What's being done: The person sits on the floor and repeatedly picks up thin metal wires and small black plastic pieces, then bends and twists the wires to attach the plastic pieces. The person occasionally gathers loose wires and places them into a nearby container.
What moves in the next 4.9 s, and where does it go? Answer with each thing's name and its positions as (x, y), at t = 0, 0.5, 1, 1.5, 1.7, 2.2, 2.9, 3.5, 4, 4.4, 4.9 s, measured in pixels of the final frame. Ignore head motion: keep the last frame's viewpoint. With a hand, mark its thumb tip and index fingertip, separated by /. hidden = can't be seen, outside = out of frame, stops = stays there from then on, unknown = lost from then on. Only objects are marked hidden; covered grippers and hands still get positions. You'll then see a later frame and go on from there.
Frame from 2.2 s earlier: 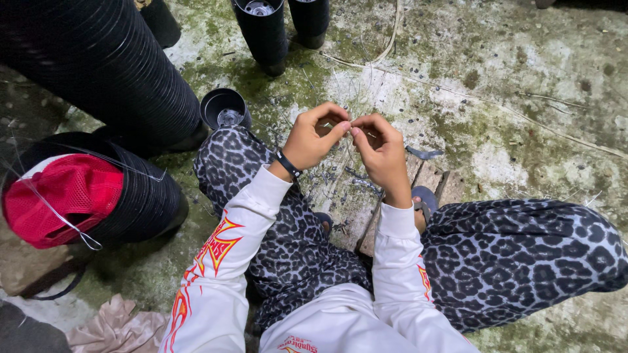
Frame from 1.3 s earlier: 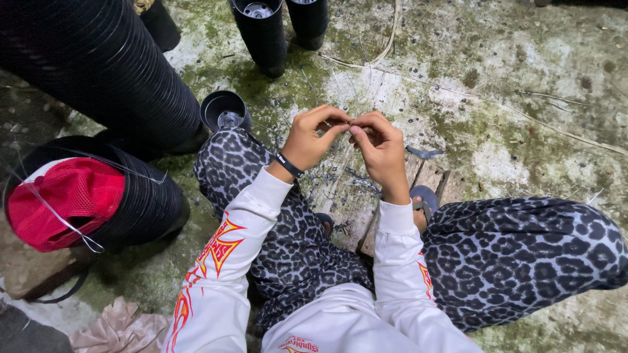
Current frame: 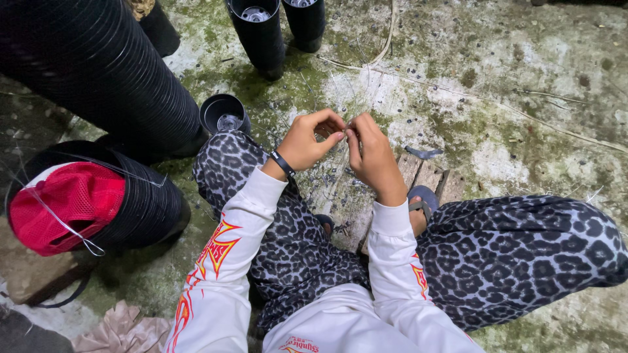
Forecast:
thin metal wire hanger: (346, 127) (340, 128) (315, 140) (309, 128) (311, 126) (306, 125) (357, 110) (350, 112) (342, 117) (339, 120) (337, 115)
left hand: (341, 135)/(342, 128) (337, 125)/(337, 115) (307, 98)/(306, 89) (297, 93)/(299, 83) (293, 92)/(297, 84) (288, 88)/(292, 80) (340, 127)/(340, 118) (336, 125)/(340, 117) (334, 121)/(338, 111) stops
right hand: (349, 132)/(352, 131) (342, 136)/(342, 131) (326, 162)/(329, 168) (320, 173)/(331, 173) (325, 168)/(327, 169) (327, 161)/(320, 165) (363, 123)/(357, 133) (360, 122)/(357, 129) (341, 140)/(337, 138) (339, 136)/(338, 133) (342, 130)/(339, 128)

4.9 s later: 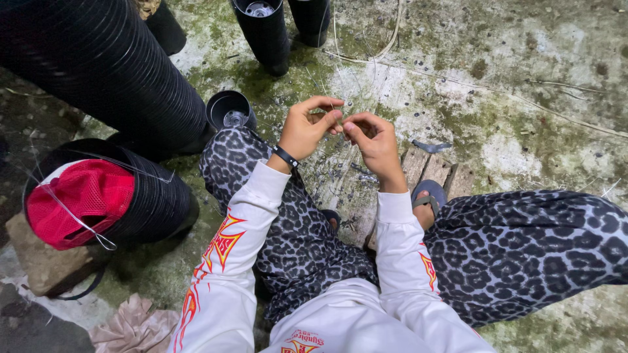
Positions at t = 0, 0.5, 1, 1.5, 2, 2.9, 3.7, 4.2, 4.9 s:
thin metal wire hanger: (341, 110) (334, 107) (362, 82) (379, 86) (386, 95) (380, 105) (387, 95) (340, 99) (336, 86)
left hand: (338, 115)/(342, 105) (335, 109)/(337, 102) (336, 112)/(340, 99) (350, 135)/(343, 126) (346, 128)/(342, 125) (344, 116)/(341, 116) (330, 121)/(323, 109) (309, 44)/(315, 27) (309, 53)/(310, 50)
right hand: (347, 125)/(344, 123) (345, 126)/(343, 125) (358, 119)/(357, 118) (370, 113)/(368, 111) (366, 112)/(363, 112) (363, 112)/(362, 111) (368, 121)/(365, 120) (346, 142)/(345, 141) (375, 126)/(371, 126)

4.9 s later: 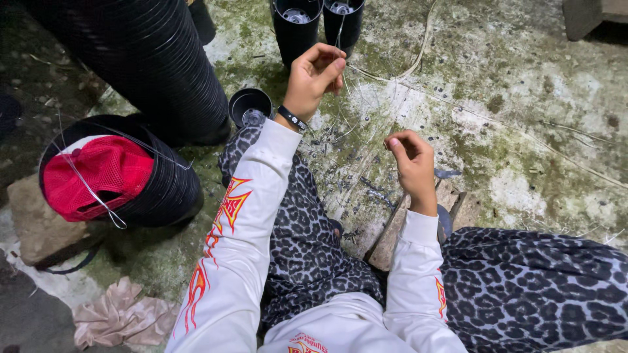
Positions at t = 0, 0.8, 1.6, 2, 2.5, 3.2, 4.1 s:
thin metal wire hanger: (361, 96) (393, 134) (390, 142) (389, 143) (390, 150) (384, 146) (384, 145)
left hand: (342, 61)/(343, 58) (390, 144)/(386, 138) (387, 149)/(386, 152) (386, 148)/(387, 150) (388, 163)/(386, 151) (385, 152)/(380, 143) (378, 143)/(377, 136)
right hand: (392, 141)/(388, 140) (398, 136)/(400, 132) (397, 139)/(394, 141) (395, 146)/(394, 144) (392, 147)/(392, 149) (383, 154)/(382, 145) (393, 153)/(388, 149)

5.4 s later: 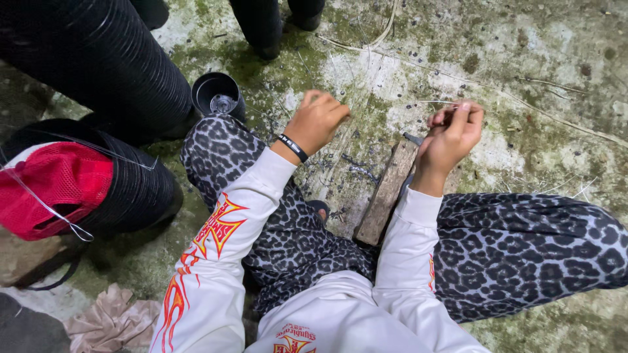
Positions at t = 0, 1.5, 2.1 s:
thin metal wire hanger: (422, 102) (484, 111) (385, 113)
left hand: (345, 116)/(346, 114) (305, 188)/(298, 201) (386, 119)/(391, 99)
right hand: (467, 103)/(459, 110) (484, 112)/(474, 120) (382, 114)/(381, 115)

